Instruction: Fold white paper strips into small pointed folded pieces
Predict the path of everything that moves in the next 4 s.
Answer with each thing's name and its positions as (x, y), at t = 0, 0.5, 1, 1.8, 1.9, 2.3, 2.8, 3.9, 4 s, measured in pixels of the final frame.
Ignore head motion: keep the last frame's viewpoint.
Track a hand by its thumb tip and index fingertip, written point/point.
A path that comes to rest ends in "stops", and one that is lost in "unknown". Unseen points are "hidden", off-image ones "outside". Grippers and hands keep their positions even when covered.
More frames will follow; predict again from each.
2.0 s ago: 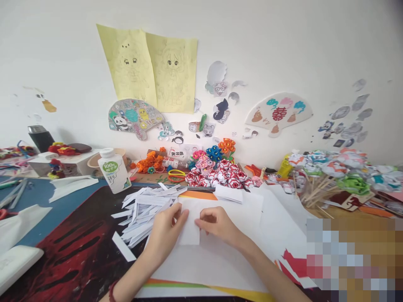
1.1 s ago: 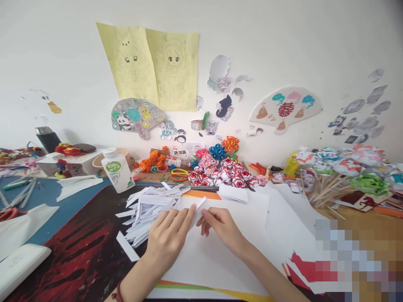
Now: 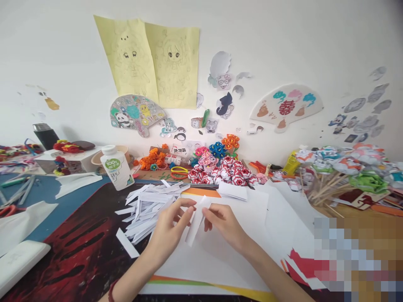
small white paper strip: (197, 220) (197, 227) (197, 232) (194, 236) (196, 236) (196, 254) (196, 254) (210, 212) (208, 211)
left hand: (193, 209)/(197, 206) (195, 213)/(197, 216) (198, 212)/(197, 215) (196, 212)/(194, 217) (196, 213)/(194, 219) (198, 214)/(197, 226) (200, 214)/(196, 229) (202, 216)/(197, 236) (201, 214)/(196, 234)
right hand: (204, 208)/(205, 225) (198, 214)/(197, 224) (198, 216)/(197, 226) (200, 213)/(203, 232) (200, 213)/(203, 229) (199, 218)/(205, 238) (200, 217)/(208, 236) (221, 193)/(215, 203) (219, 196)/(208, 198)

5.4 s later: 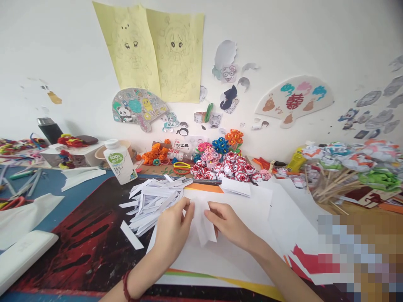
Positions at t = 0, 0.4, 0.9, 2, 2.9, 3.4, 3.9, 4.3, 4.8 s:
small white paper strip: (203, 222) (203, 225) (205, 212) (207, 211) (212, 226) stops
left hand: (193, 205)/(192, 214) (192, 210)/(194, 211) (197, 200)/(197, 206) (200, 205)/(199, 210) (202, 208)/(195, 216) (201, 205)/(199, 213) (202, 207)/(198, 216) stops
right hand: (204, 211)/(214, 221) (203, 213)/(212, 222) (208, 207)/(217, 219) (209, 207)/(216, 220) (207, 212)/(224, 217) (207, 213)/(226, 218) (207, 213)/(225, 218) (205, 214)/(225, 220) (207, 212)/(227, 217)

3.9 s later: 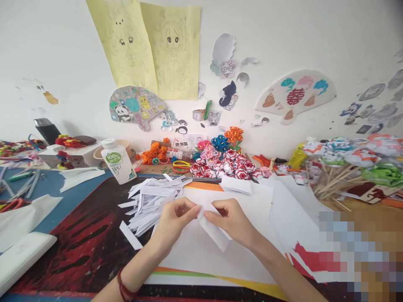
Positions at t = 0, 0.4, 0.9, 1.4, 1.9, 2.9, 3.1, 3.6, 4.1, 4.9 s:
small white paper strip: (214, 228) (213, 228) (213, 226) (212, 224) (214, 227) (216, 230) (216, 230) (218, 233) (218, 234) (222, 227)
left hand: (201, 207)/(198, 216) (200, 206)/(196, 215) (202, 209)/(199, 215) (200, 207)/(195, 215) (203, 210)/(198, 218) (198, 205)/(199, 215) (200, 207)/(199, 218) (202, 211)/(200, 219) (203, 210)/(201, 220) (205, 213)/(200, 230)
right hand: (207, 213)/(225, 218) (205, 213)/(225, 219) (206, 212)/(227, 216) (206, 214)/(226, 217) (205, 213)/(223, 219) (205, 217)/(220, 226) (205, 215)/(224, 223) (207, 221)/(230, 218) (207, 214)/(230, 218) (213, 204)/(224, 217)

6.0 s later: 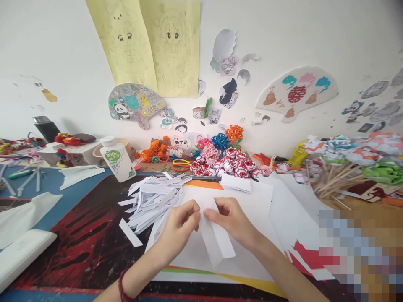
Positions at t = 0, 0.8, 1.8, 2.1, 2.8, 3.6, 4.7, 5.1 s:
small white paper strip: (216, 234) (220, 238) (214, 197) (211, 199) (214, 196) (204, 194) (201, 191) (206, 193)
left hand: (200, 210)/(197, 224) (204, 209)/(201, 215) (204, 210)/(201, 216) (206, 217)/(206, 221) (207, 217)/(204, 222) (205, 211)/(199, 224) (197, 209)/(202, 211) (195, 205)/(198, 211)
right hand: (205, 210)/(210, 222) (204, 220)/(217, 227) (206, 212)/(204, 214) (207, 218)/(203, 219) (212, 215)/(208, 218) (209, 208)/(206, 217) (207, 205)/(209, 218) (205, 212)/(203, 216)

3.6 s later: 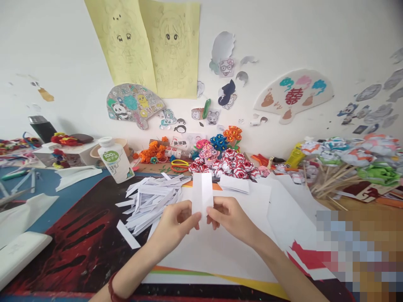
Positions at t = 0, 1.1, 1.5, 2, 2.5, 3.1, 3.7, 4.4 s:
small white paper strip: (203, 195) (200, 192) (205, 194) (206, 195) (206, 194) (207, 194) (208, 196) (211, 194)
left hand: (204, 212)/(198, 225) (195, 211)/(201, 212) (194, 207)/(197, 212) (194, 209)/(196, 213) (198, 207)/(196, 217) (199, 208)/(192, 219) (200, 211)/(192, 223) (206, 214)/(203, 226)

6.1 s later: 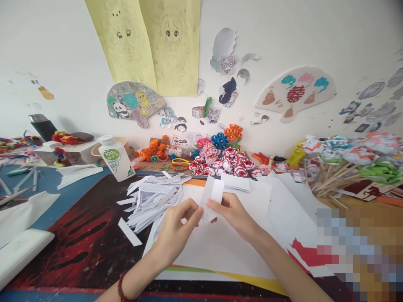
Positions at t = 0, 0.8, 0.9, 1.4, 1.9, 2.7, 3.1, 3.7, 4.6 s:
small white paper strip: (211, 200) (204, 217) (204, 217) (207, 211) (208, 214) (208, 218) (209, 219) (213, 221) (214, 220)
left hand: (202, 208)/(198, 223) (192, 204)/(194, 202) (191, 204)/(194, 201) (194, 199)/(196, 203) (200, 203)/(198, 211) (202, 205)/(194, 215) (202, 205)/(193, 216) (199, 203)/(196, 209) (202, 209)/(193, 226)

